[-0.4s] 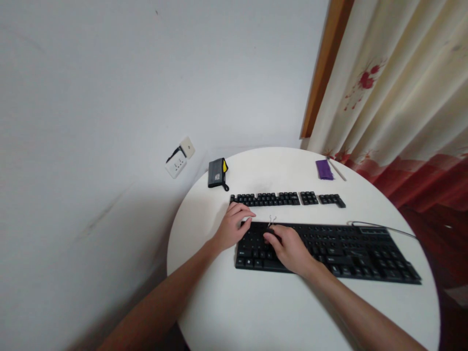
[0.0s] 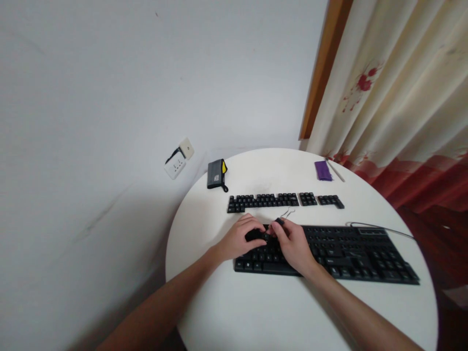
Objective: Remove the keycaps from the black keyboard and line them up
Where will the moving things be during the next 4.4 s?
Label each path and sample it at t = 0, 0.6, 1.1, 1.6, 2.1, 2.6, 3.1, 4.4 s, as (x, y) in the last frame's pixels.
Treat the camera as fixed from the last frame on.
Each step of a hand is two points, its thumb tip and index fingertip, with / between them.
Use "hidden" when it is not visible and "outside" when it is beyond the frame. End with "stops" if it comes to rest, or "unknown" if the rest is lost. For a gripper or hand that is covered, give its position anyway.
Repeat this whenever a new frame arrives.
black wire keycap puller: (279, 222) (279, 222) (281, 221) (281, 222) (281, 221) (282, 221) (285, 219) (273, 232)
black keycap: (265, 236) (267, 234) (267, 236) (248, 211) stops
left hand: (266, 242)/(265, 234) (266, 238)/(270, 233) (266, 240)/(267, 234) (250, 211)/(249, 209) (250, 215)/(249, 212) (248, 211)/(248, 200) (248, 212)/(248, 199) (250, 212)/(255, 209)
right hand: (273, 222)/(269, 233) (274, 222)/(271, 231) (275, 220)/(271, 231) (276, 219)/(271, 230) (276, 219)/(271, 230) (277, 219)/(272, 229) (279, 217)/(274, 227) (269, 236)/(274, 249)

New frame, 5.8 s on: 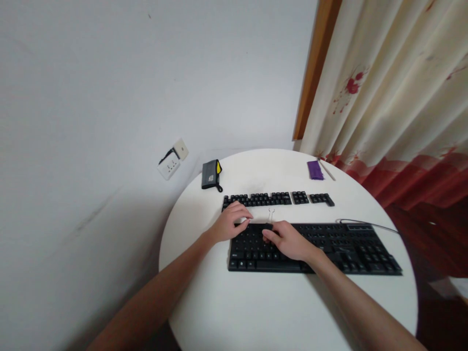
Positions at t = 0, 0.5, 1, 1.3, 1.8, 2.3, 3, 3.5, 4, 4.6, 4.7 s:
black wire keycap puller: (269, 227) (283, 213) (280, 213) (284, 212) (284, 212) (284, 212) (284, 212) (279, 216) (278, 232) (272, 231) (272, 227)
black keycap: (266, 241) (266, 216) (268, 219) (254, 208) (246, 209) stops
left hand: (249, 220)/(253, 220) (267, 222)/(268, 213) (268, 226)/(272, 222) (256, 212)/(257, 208) (248, 213)/(248, 207) (248, 212)/(248, 197) (247, 211)/(247, 195) (246, 211)/(246, 195) (258, 216)/(262, 211) (263, 228)/(266, 229) (263, 228)/(267, 229)
right hand: (263, 231)/(265, 244) (276, 212)/(270, 218) (273, 213)/(271, 221) (276, 211)/(271, 220) (276, 210)/(271, 219) (276, 210)/(272, 219) (276, 210)/(272, 218) (273, 218)/(269, 222) (270, 237)/(266, 244) (268, 236)/(274, 246) (269, 233)/(274, 245)

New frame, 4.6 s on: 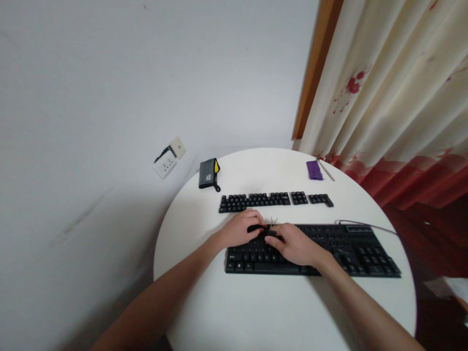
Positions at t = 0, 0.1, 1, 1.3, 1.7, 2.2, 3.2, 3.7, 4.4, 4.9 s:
black wire keycap puller: (271, 233) (271, 228) (280, 214) (280, 214) (286, 212) (287, 210) (289, 210) (283, 225) (278, 230) (276, 225)
black keycap: (268, 244) (268, 244) (269, 227) (271, 232) (252, 208) stops
left hand: (261, 230)/(265, 230) (262, 229)/(266, 230) (268, 229)/(273, 225) (271, 233)/(274, 228) (253, 210)/(254, 208) (251, 214)/(252, 204) (248, 211)/(249, 197) (258, 215)/(262, 212) (268, 232)/(269, 235) (269, 233)/(267, 237)
right hand: (267, 238)/(273, 248) (268, 234)/(273, 247) (273, 214)/(271, 226) (273, 213)/(270, 225) (278, 208)/(272, 217) (279, 207)/(273, 217) (280, 208)/(275, 216) (277, 230)/(279, 237) (275, 238)/(284, 245) (273, 230)/(278, 243)

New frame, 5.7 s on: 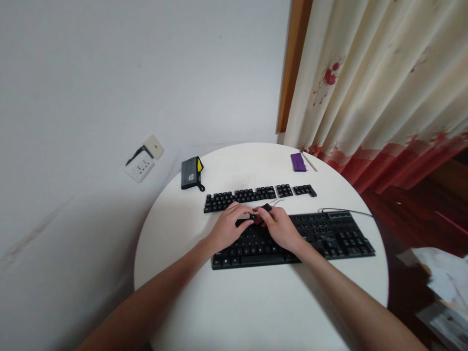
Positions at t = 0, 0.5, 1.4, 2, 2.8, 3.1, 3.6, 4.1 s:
black wire keycap puller: (266, 209) (265, 211) (266, 208) (270, 205) (272, 204) (273, 204) (273, 204) (272, 219)
black keycap: (254, 217) (255, 220) (257, 223) (239, 205) stops
left hand: (253, 220)/(255, 215) (253, 221)/(258, 219) (257, 225)/(258, 222) (241, 207)/(240, 205) (242, 209)/(241, 200) (240, 208)/(240, 195) (242, 206)/(244, 199) (254, 224)/(257, 226)
right hand: (259, 208)/(253, 217) (258, 212)/(257, 223) (259, 209)/(260, 224) (262, 205)/(258, 215) (262, 203)/(258, 214) (263, 202)/(259, 213) (268, 200)/(261, 209) (267, 224)/(265, 228)

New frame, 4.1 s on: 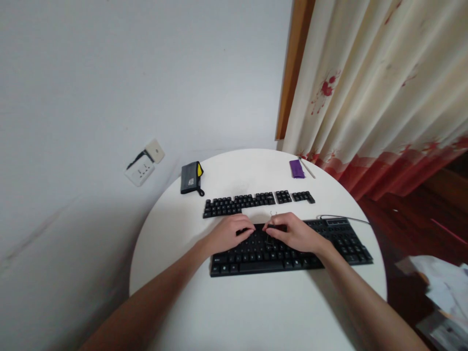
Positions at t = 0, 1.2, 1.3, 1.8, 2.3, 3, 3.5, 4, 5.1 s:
black wire keycap puller: (271, 225) (275, 215) (274, 216) (273, 216) (275, 217) (266, 228) (252, 208) (251, 207) (251, 204)
black keycap: (268, 239) (265, 227) (262, 226) (260, 226) (262, 229) (255, 229) (249, 214) (246, 213) (244, 210)
left hand: (253, 230)/(256, 232) (257, 232)/(259, 227) (259, 234)/(259, 226) (258, 230)/(260, 226) (259, 232)/(263, 229) (255, 232)/(253, 224) (216, 198)/(224, 199) (216, 199)/(224, 208) (214, 198)/(223, 207)
right hand: (266, 230)/(264, 234) (267, 214)/(264, 226) (267, 215)/(263, 226) (265, 215)/(258, 221) (267, 214)/(263, 225) (257, 230)/(252, 227) (251, 214)/(252, 216) (250, 214)/(251, 216) (248, 208)/(251, 212)

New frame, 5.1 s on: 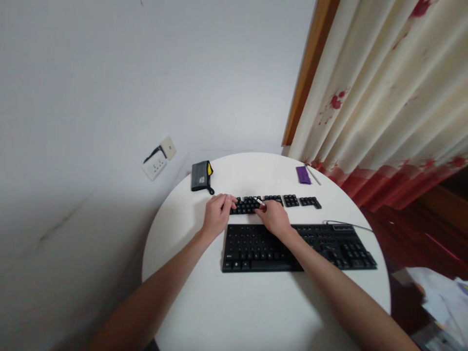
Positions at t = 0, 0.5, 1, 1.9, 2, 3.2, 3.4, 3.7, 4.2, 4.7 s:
black wire keycap puller: (262, 205) (291, 218) (289, 234) (290, 233) (285, 230) (283, 224) stops
black keycap: hidden hidden hidden (285, 246) (285, 246) (269, 228) stops
left hand: (231, 196)/(237, 205) (262, 227)/(262, 235) (266, 232)/(266, 239) (266, 233)/(267, 240) (266, 234)/(267, 240) (266, 231)/(269, 225) (267, 232)/(272, 226) stops
right hand: (259, 209)/(260, 212) (287, 211)/(283, 221) (283, 240)/(282, 246) (282, 242)/(282, 249) (278, 234)/(280, 245) (275, 222)/(266, 221) (276, 221)/(267, 222) stops

